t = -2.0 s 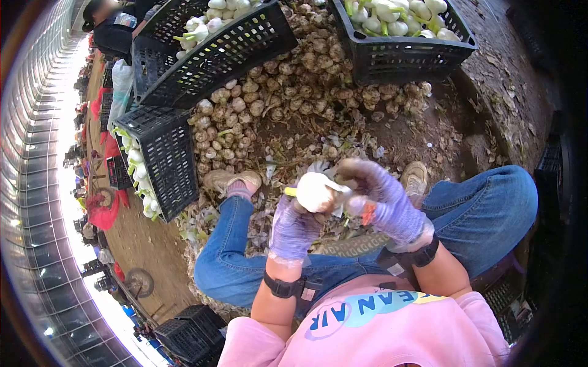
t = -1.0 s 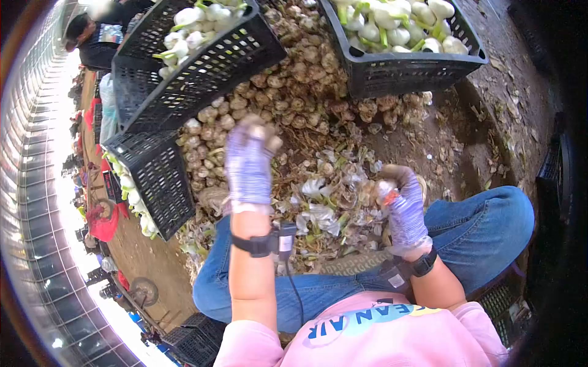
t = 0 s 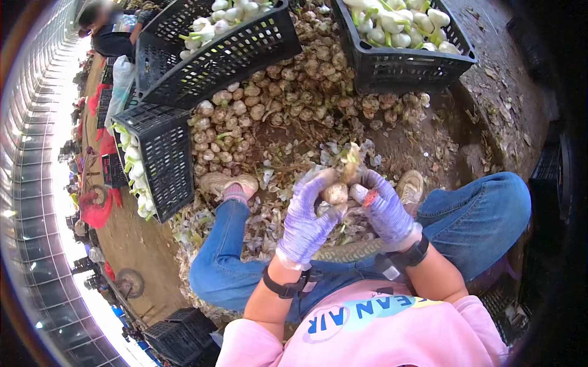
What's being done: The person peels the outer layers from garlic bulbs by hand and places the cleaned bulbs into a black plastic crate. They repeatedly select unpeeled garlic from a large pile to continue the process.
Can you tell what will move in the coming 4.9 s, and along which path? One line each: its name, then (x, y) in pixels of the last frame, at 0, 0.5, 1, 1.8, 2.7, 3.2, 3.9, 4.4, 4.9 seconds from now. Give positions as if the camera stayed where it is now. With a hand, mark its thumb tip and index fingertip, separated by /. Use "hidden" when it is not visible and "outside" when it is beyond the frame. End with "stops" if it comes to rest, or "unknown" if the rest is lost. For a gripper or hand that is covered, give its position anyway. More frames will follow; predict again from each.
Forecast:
garlic bulb with green stem: (336, 193) (336, 209) (336, 205) (331, 205) (333, 205) (329, 215) (330, 200) (324, 197) (325, 175)
left hand: (345, 210)/(328, 175) (345, 224)/(330, 201) (346, 224)/(328, 192) (312, 205)/(333, 185) (332, 214)/(327, 183) (315, 191)/(330, 192) (326, 207)/(318, 188) (306, 197)/(313, 179) (307, 173)/(316, 167)
right hand: (351, 190)/(345, 179) (356, 205)/(344, 193) (356, 201)/(343, 187) (352, 202)/(345, 184) (350, 212)/(346, 199) (350, 218)/(343, 205) (377, 185)/(358, 177) (348, 204)/(346, 183) (364, 178)/(361, 169)

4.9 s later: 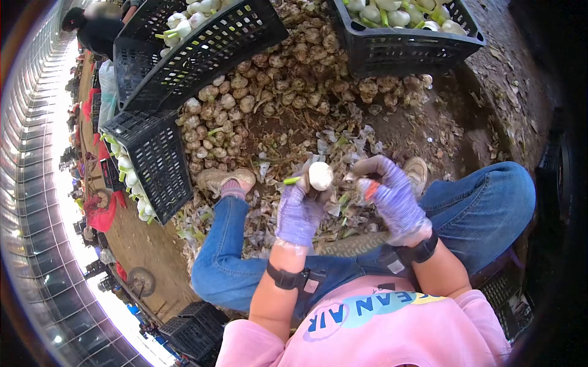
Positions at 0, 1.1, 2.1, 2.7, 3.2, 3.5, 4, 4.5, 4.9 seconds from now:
garlic bulb with green stem: (320, 175) (335, 134) (327, 247) (327, 247) (318, 245) (324, 242) (320, 240) (310, 248) (306, 229)
small garlic bulb with green stem: hidden (339, 110) (333, 215) (329, 206) (328, 211) (333, 207) (335, 204) (323, 215) (303, 185)
left hand: (299, 176)/(309, 167) (346, 114)/(328, 97) (339, 235)/(319, 194) (334, 219)/(326, 186) (313, 214)/(323, 184) (319, 215)/(322, 183) (324, 215)/(319, 190) (311, 231)/(307, 214) (283, 202)/(293, 180)
right hand: (360, 182)/(358, 171) (365, 161)/(359, 150) (349, 217)/(339, 199) (347, 213)/(346, 201) (378, 196)/(354, 196) (361, 206)/(356, 178) (354, 200)/(353, 199) (390, 170)/(385, 167) (394, 198)/(397, 170)

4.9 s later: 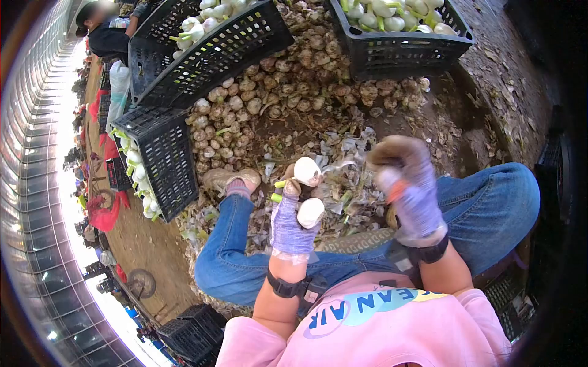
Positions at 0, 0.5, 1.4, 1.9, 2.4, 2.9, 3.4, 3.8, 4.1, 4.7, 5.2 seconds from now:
garlic bulb with green stem: (310, 213) (325, 214) (239, 134) hidden hidden hidden hidden hidden hidden hidden hidden
small garlic bulb with green stem: (307, 172) (328, 178) (237, 98) hidden hidden hidden hidden hidden hidden hidden hidden
large garlic bulb with thick green stem: hidden hidden hidden hidden (295, 117) (333, 195) (328, 200) (324, 200) (328, 195) (320, 184) (326, 192)
left hand: (288, 185)/(298, 168) (311, 183)/(312, 174) (197, 102)/(219, 99) (264, 102)/(249, 101) (296, 112)/(287, 111) (343, 213)/(331, 176) (340, 222)/(320, 175) (313, 200)/(324, 174) (314, 189)/(324, 173) (328, 204)/(316, 168) (319, 204)/(309, 183)
right hand: (390, 174)/(392, 150) (382, 164)/(381, 150) (363, 160)/(356, 161) (353, 156)/(348, 149) (350, 156)/(345, 153) (347, 178)/(342, 165) (349, 190)/(344, 173) (348, 202)/(342, 188) (350, 190)/(337, 168) (380, 169)/(347, 163) (352, 187)/(349, 170)

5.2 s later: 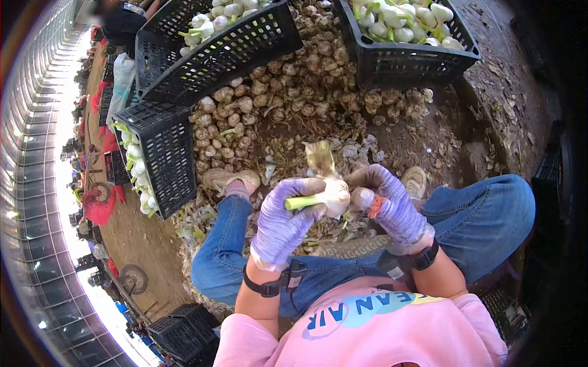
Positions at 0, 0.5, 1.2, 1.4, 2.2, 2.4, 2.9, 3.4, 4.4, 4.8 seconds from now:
large garlic bulb with thick green stem: (333, 197) (336, 193) (319, 193) (326, 200) (333, 177) (365, 39) hidden hidden hidden hidden
garlic bulb with thin green stem: hidden hidden hidden hidden hidden hidden hidden hidden (329, 209) (337, 200)
left hand: (325, 208)/(316, 187) (329, 209)/(324, 193) (295, 200)/(296, 176) (300, 196)/(313, 178) (312, 176)/(309, 164) (325, 70)/(323, 50) (294, 124)/(286, 119) (301, 86)/(287, 80) (341, 235)/(319, 198) (338, 221)/(327, 186)
right hand: (358, 193)/(354, 176) (346, 207)/(346, 196) (353, 203)/(345, 181) (350, 209)/(348, 183) (389, 152)/(386, 145) (363, 173)/(363, 169) (358, 163)/(356, 154) (354, 164)/(350, 159) (348, 204)/(340, 191) (352, 195)/(344, 185)

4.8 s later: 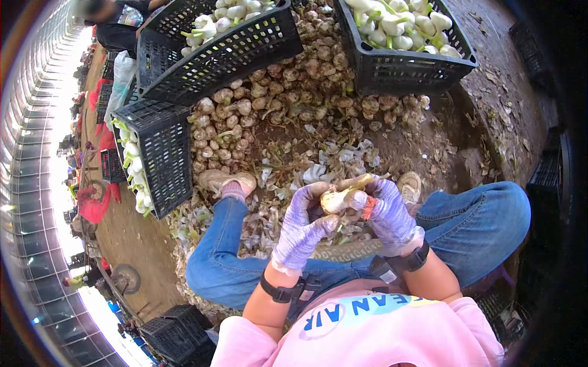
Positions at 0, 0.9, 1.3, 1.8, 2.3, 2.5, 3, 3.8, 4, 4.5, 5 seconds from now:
garlic bulb with thin green stem: (334, 201) (326, 202) (329, 200) (331, 203) (332, 202) (330, 202) (330, 202) (328, 202) (328, 204) (322, 204) (322, 193)
left hand: (336, 221)/(325, 188) (329, 208)/(324, 186) (329, 209)/(328, 186) (336, 218)/(324, 186) (344, 222)/(320, 186) (350, 223)/(321, 187) (348, 224)/(319, 190) (320, 194)/(322, 182) (329, 206)/(320, 179) (305, 198)/(323, 188) (309, 202)/(304, 182)
right hand: (349, 196)/(341, 187) (349, 204)/(343, 192) (351, 195)/(342, 183) (351, 196)/(343, 181) (353, 195)/(346, 178) (352, 196)/(345, 179) (351, 199)/(344, 182) (337, 215)/(336, 192) (338, 216)/(337, 199) (378, 193)/(345, 194) (403, 162)/(391, 157)

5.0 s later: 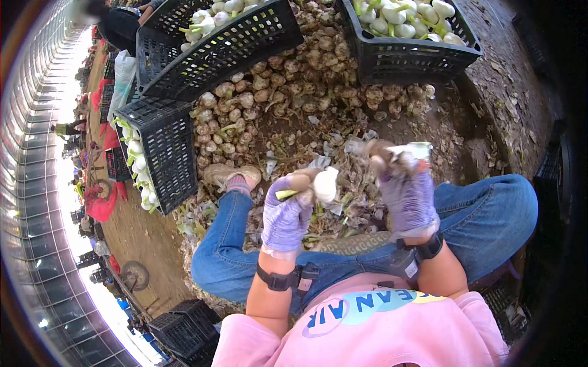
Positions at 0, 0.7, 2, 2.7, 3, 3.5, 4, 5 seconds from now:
garlic bulb with thin green stem: (324, 185) (339, 184) hidden (321, 219) (319, 227) (328, 219) (330, 214) (310, 218)
garlic bulb with long stem: hidden hidden (311, 91) (335, 193) (333, 203) (331, 191) (334, 184) (331, 199)
left hand: (311, 196)/(306, 175) (317, 181)/(327, 177) (305, 97)/(293, 87) (340, 208)/(332, 187) (340, 221)/(324, 192) (326, 188)/(316, 170) (331, 183)/(334, 171) (318, 194)/(319, 175)
right hand: (408, 153)/(395, 147) (375, 158)/(374, 153) (351, 149)/(347, 149) (352, 189)/(341, 174) (351, 200)/(341, 182) (350, 190)/(347, 178) (358, 178)/(343, 174) (349, 202)/(343, 178)

